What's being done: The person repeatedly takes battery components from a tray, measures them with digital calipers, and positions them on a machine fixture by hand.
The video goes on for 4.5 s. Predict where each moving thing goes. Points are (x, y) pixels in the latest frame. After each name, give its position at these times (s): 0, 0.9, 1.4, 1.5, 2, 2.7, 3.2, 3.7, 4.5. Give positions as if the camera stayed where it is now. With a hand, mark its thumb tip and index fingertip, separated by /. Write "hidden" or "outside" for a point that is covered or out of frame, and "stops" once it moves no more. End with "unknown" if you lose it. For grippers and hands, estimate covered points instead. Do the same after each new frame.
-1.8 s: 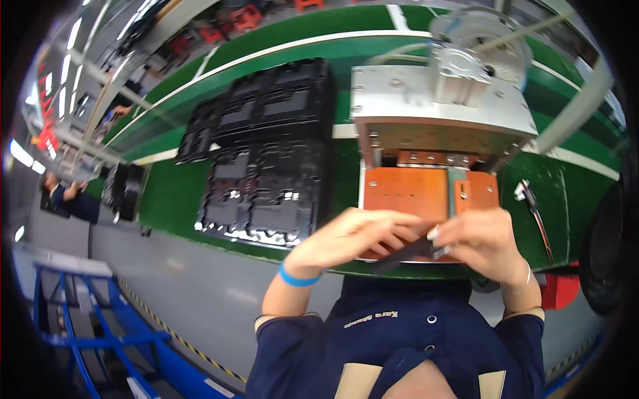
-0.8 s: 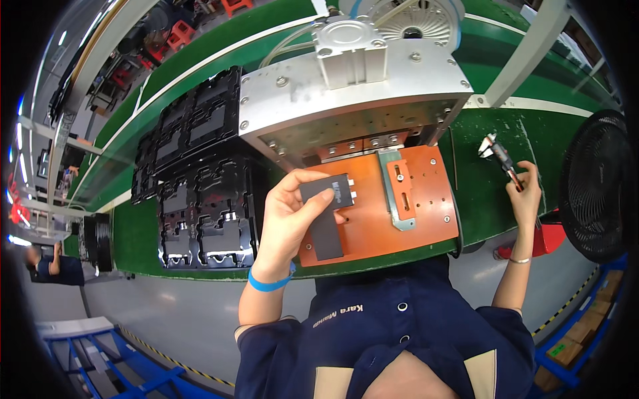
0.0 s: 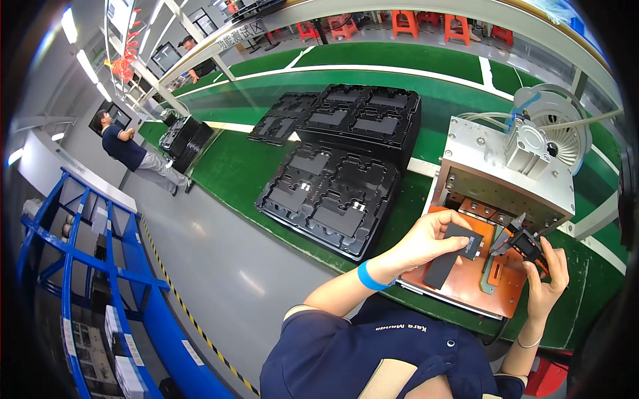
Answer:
black L-shaped battery: (450, 250) (440, 249) (450, 251) (449, 251) (448, 243) (447, 247) (446, 248) (434, 244) (437, 248)
left hand: (469, 239)/(469, 232) (454, 241)/(456, 231) (469, 239)/(471, 234) (468, 240)/(470, 235) (464, 231)/(465, 225) (465, 236)/(466, 228) (465, 238)/(466, 231) (450, 235)/(449, 226) (452, 239)/(454, 229)
right hand: (525, 264)/(543, 237) (509, 259)/(527, 233) (518, 259)/(536, 234) (516, 259)/(534, 235) (516, 255)/(534, 232) (516, 258)/(535, 236) (516, 257)/(534, 235) (509, 256)/(528, 231) (504, 259)/(522, 236)

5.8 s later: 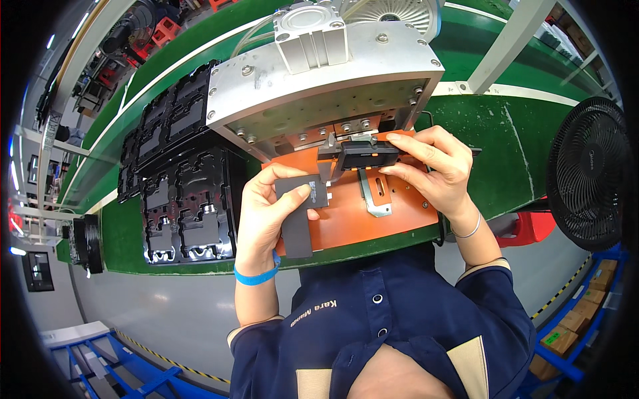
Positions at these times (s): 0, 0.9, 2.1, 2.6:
digital calipers: (367, 155) (364, 163) (371, 156) (493, 143)
black L-shaped battery: (296, 207) (294, 206) (295, 206) (322, 202)
left hand: (304, 186)/(301, 176) (302, 185)/(298, 175) (303, 187)/(301, 175) (331, 219)/(348, 185)
right hand: (387, 170)/(391, 134) (383, 179)/(386, 142) (389, 171)/(394, 135) (491, 157)/(500, 144)

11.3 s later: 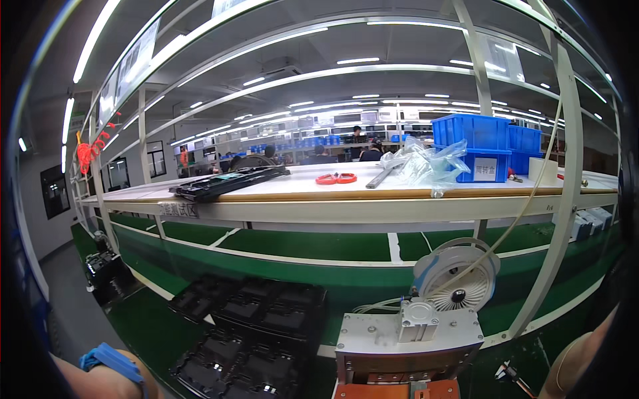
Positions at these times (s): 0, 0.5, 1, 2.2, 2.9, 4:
black L-shaped battery: (258, 392) (258, 392) (258, 392) (258, 392) (258, 392) outside

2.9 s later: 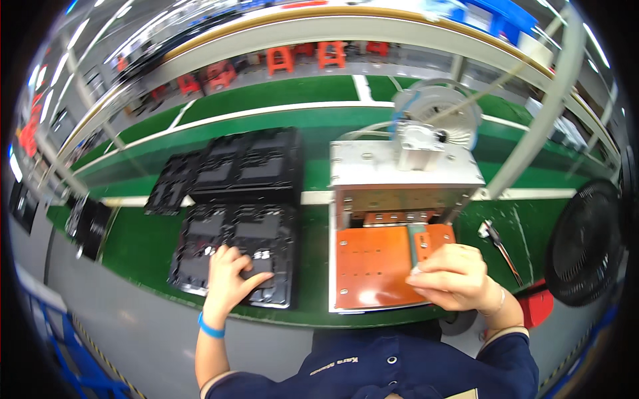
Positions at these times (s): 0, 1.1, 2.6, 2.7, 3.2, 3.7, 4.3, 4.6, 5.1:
black L-shaped battery: (259, 273) (394, 265) (396, 240) stops
left hand: (267, 277)/(242, 274) (363, 301)/(375, 285) (363, 275)/(376, 261) stops
right hand: (416, 286)/(410, 280) (399, 273)/(392, 260) (406, 294)/(405, 264) (404, 294)/(403, 263) (404, 297)/(403, 264) (418, 281)/(423, 265) (422, 272)/(427, 263) (426, 269)/(430, 263) (419, 275)/(421, 265)

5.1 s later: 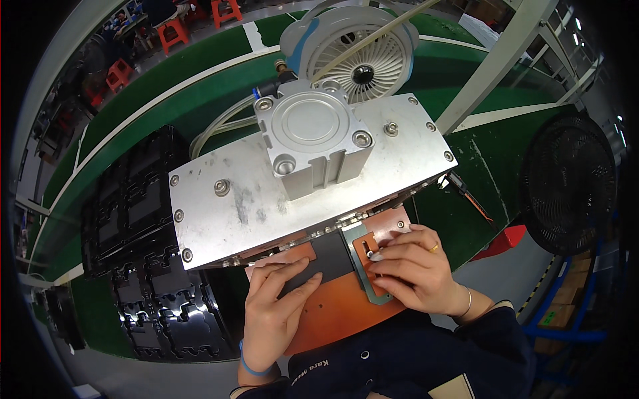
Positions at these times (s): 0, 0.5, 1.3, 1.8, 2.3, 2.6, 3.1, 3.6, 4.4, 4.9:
digital calipers: (456, 183) (456, 183) (456, 183) (456, 183) (456, 183) (456, 183) (457, 180) (381, 240) (373, 245) (373, 246)
black L-shaped battery: (327, 262) (327, 265) (326, 264) (328, 262) (333, 289) (316, 314) (302, 297) (304, 301) stops
left hand: (307, 292)/(318, 274) (306, 298)/(319, 277) (305, 296)/(318, 276) (306, 291)/(318, 270) (248, 288)/(277, 245) (310, 322)/(310, 272) (296, 279)/(282, 278) (301, 283)/(288, 278) (298, 284)/(285, 281) (297, 285)/(282, 280)
right hand: (377, 279)/(377, 270) (360, 299)/(352, 271) (359, 299)/(350, 268) (374, 276)/(368, 251) (359, 277)/(355, 272) (397, 270)/(399, 256) (471, 198)/(474, 186) (399, 253)/(406, 221) (390, 258)/(397, 228) (388, 260)/(397, 228)

